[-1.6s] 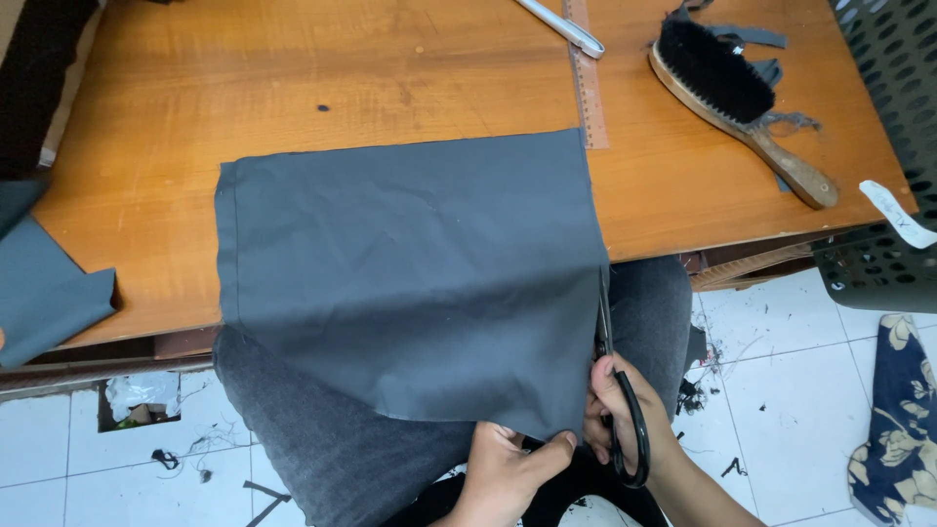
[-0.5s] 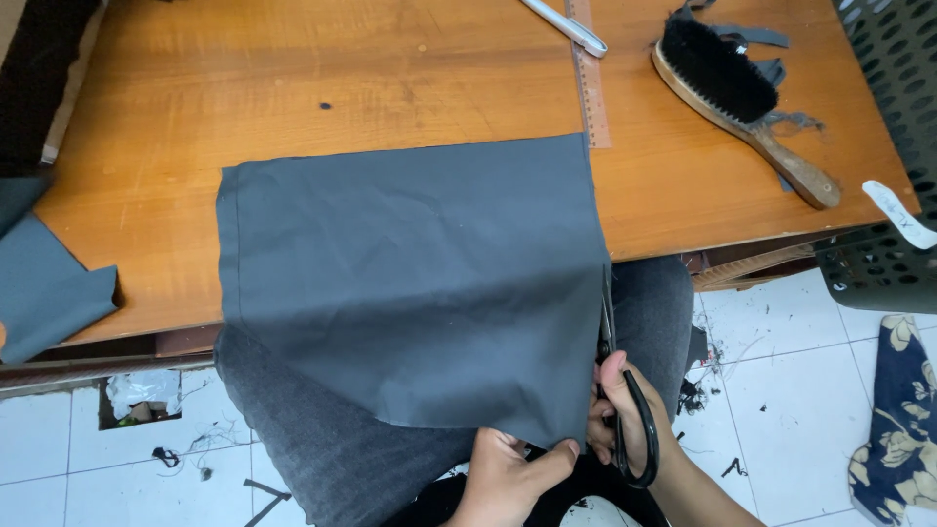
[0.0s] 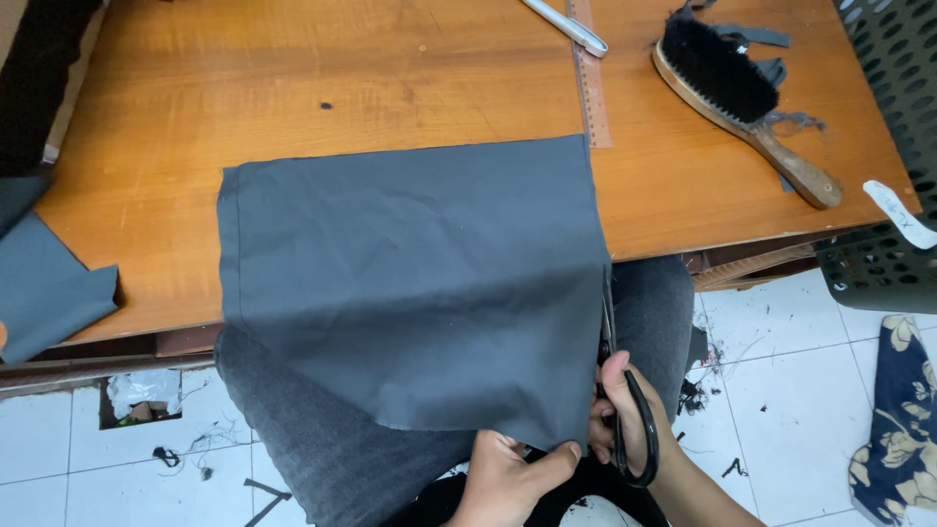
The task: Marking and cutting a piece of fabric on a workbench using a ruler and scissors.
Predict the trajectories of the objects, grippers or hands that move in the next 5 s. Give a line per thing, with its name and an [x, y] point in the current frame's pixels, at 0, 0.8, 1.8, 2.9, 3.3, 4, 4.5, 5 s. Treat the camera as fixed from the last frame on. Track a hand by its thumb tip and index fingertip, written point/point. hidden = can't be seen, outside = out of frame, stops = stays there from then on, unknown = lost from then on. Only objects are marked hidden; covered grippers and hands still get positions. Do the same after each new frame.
large gray fabric panel: [419, 285] [421, 292] [427, 297] [377, 245] [380, 313] [400, 321] [409, 321] [458, 289]
black-handled scissors: [622, 384] [628, 381] [627, 383] [575, 324] [554, 361] [565, 352] [561, 357] [564, 349]
left hand: [579, 443]/[576, 458] [578, 449]/[564, 467] [598, 456]/[607, 442] unknown
right hand: [618, 352]/[576, 397] [629, 355]/[595, 389] [621, 360]/[600, 394] [524, 310]/[526, 291] [519, 376]/[519, 319] [533, 379]/[533, 319] [525, 385]/[521, 322] [519, 356]/[516, 320]

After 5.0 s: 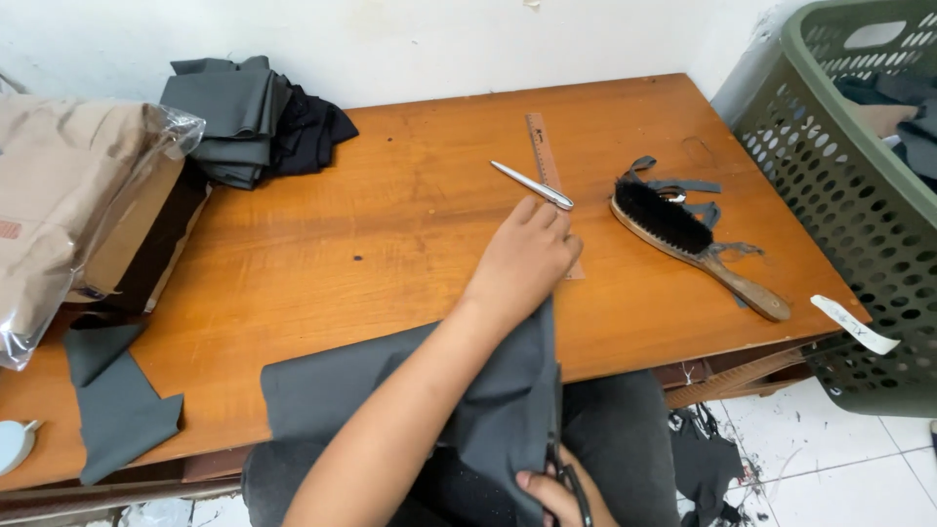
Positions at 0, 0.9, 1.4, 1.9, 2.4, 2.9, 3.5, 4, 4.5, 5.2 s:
large gray fabric panel: [461, 410] [413, 377] [415, 366] [416, 327] [403, 263] [397, 262] [385, 260] stops
black-handled scissors: [562, 465] [608, 460] [695, 402] [481, 223] [495, 144] [520, 121] [502, 200] [490, 198] [493, 202] [485, 207]
thin gray fabric trimming: hidden hidden [561, 325] [509, 249] [458, 175] hidden hidden hidden hidden hidden
left hand: [550, 243]/[557, 248] [524, 342]/[499, 305] [458, 277]/[393, 234] [387, 186]/[381, 186] [350, 164]/[366, 186] [387, 189]/[375, 184] [393, 195]/[386, 186] [394, 194]/[386, 189] [395, 194]/[380, 192] [399, 198]/[381, 198]
right hand: [520, 473]/[518, 437] [607, 446]/[574, 472] [655, 388]/[658, 368] [457, 196]/[474, 187] [454, 156]/[456, 149] [472, 138]/[450, 146] [492, 219]/[470, 222] [489, 204]/[466, 222] [492, 205]/[472, 230] [480, 201]/[467, 237]

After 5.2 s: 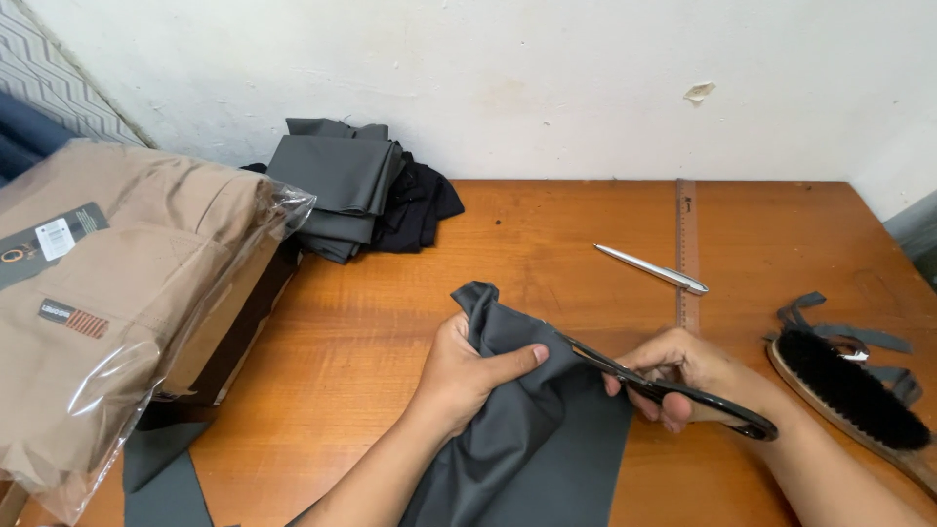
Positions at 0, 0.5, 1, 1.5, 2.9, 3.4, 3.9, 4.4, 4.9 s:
large gray fabric panel: [520, 439] [516, 438] [517, 437] [515, 436] [503, 442] stops
black-handled scissors: [662, 388] [692, 383] [678, 384] [684, 382] [634, 389] [627, 386] stops
left hand: [545, 351]/[520, 343] [518, 326]/[507, 329] [541, 347]/[517, 334] [537, 343]/[520, 333] [544, 348]/[528, 340] [544, 346]/[519, 336] stops
right hand: [678, 403]/[615, 401] [753, 395]/[647, 403] [724, 395]/[635, 401] [736, 398]/[640, 400] [629, 399]/[598, 400] [639, 397]/[595, 399] [626, 392]/[592, 397] [619, 391]/[593, 399] [615, 389]/[594, 398]

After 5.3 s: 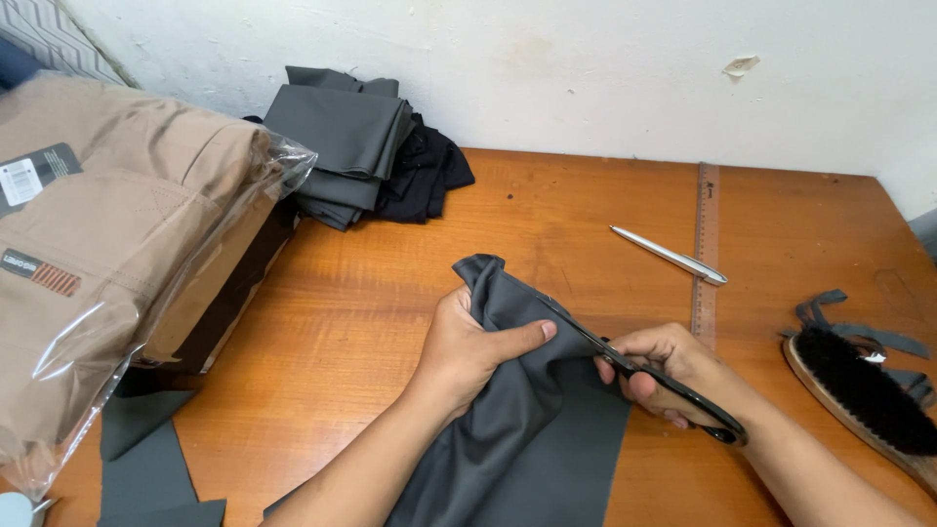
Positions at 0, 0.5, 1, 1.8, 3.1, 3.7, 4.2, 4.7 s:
left hand: [554, 327]/[521, 317] [542, 308]/[521, 310] [529, 297]/[513, 313] [529, 298]/[507, 315] [542, 313]/[528, 325] stops
right hand: [635, 378]/[608, 388] [641, 373]/[607, 388] [648, 365]/[608, 387] [642, 372]/[609, 386] [707, 392]/[609, 387] [675, 395]/[607, 388] [651, 391]/[611, 391] [658, 383]/[610, 391]

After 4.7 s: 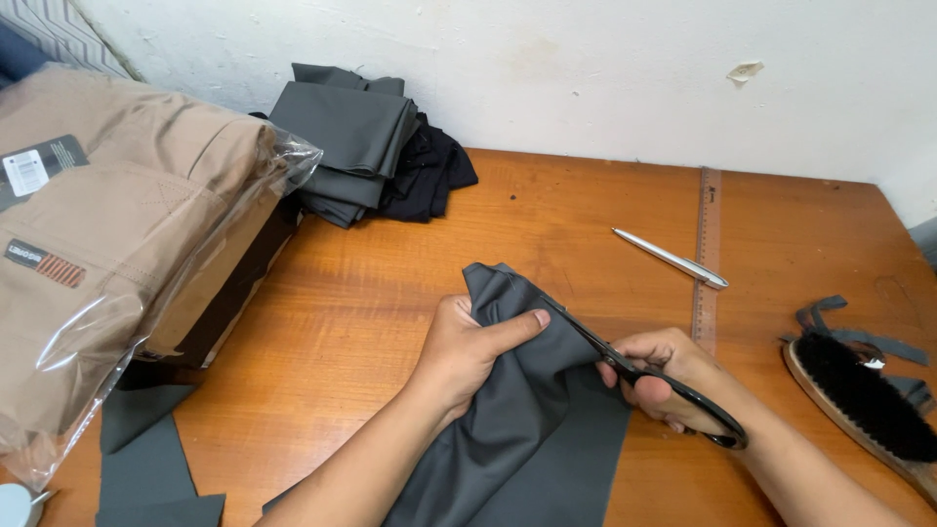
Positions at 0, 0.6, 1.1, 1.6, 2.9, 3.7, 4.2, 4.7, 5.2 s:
large gray fabric panel: [509, 433] [510, 434] [511, 433] [510, 434] [508, 444] [507, 426] [520, 416] [551, 419] [541, 434]
black-handled scissors: [644, 376] [642, 375] [640, 372] [648, 381] [638, 383] [661, 340] [656, 276] stops
left hand: [547, 315]/[529, 328] [548, 314]/[522, 331] [547, 315]/[519, 330] [530, 292]/[537, 296] [543, 308]/[521, 333] [479, 255]/[475, 269] [478, 261]/[482, 260] [501, 286]/[517, 294] [499, 274]/[506, 290]
right hand: [660, 384]/[611, 392] [652, 379]/[616, 394] [646, 379]/[615, 392] [689, 406]/[606, 394] [646, 388]/[605, 396] [637, 351]/[629, 351] [645, 308]/[637, 286] [639, 377]/[625, 326] [878, 323]/[867, 330]

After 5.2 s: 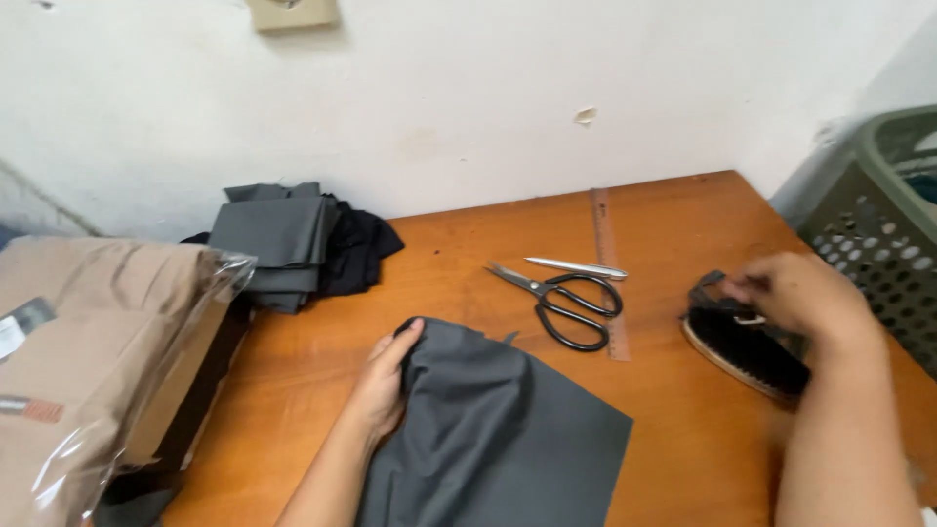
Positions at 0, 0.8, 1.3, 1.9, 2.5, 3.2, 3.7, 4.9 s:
small thread snips: [747, 318] [747, 318] [675, 266] [687, 242] [622, 283] [537, 338] [531, 358] [555, 334]
long looped gray fabric strip: [713, 287] [713, 287] [695, 278] [669, 266] [665, 292] stops
left hand: [420, 324]/[430, 336] [445, 365]/[438, 355] [445, 361]/[439, 351] [445, 354]/[438, 344] [449, 354]/[441, 343] [455, 362]/[454, 339] [468, 371]/[458, 351] [467, 362]/[465, 334]
right hand: [733, 289]/[731, 296] [710, 271]/[702, 261] [657, 270]/[686, 272] [705, 250]/[698, 250] [677, 247]/[682, 247] [602, 281]/[592, 275] [575, 307]/[563, 305] [544, 307]/[531, 327]

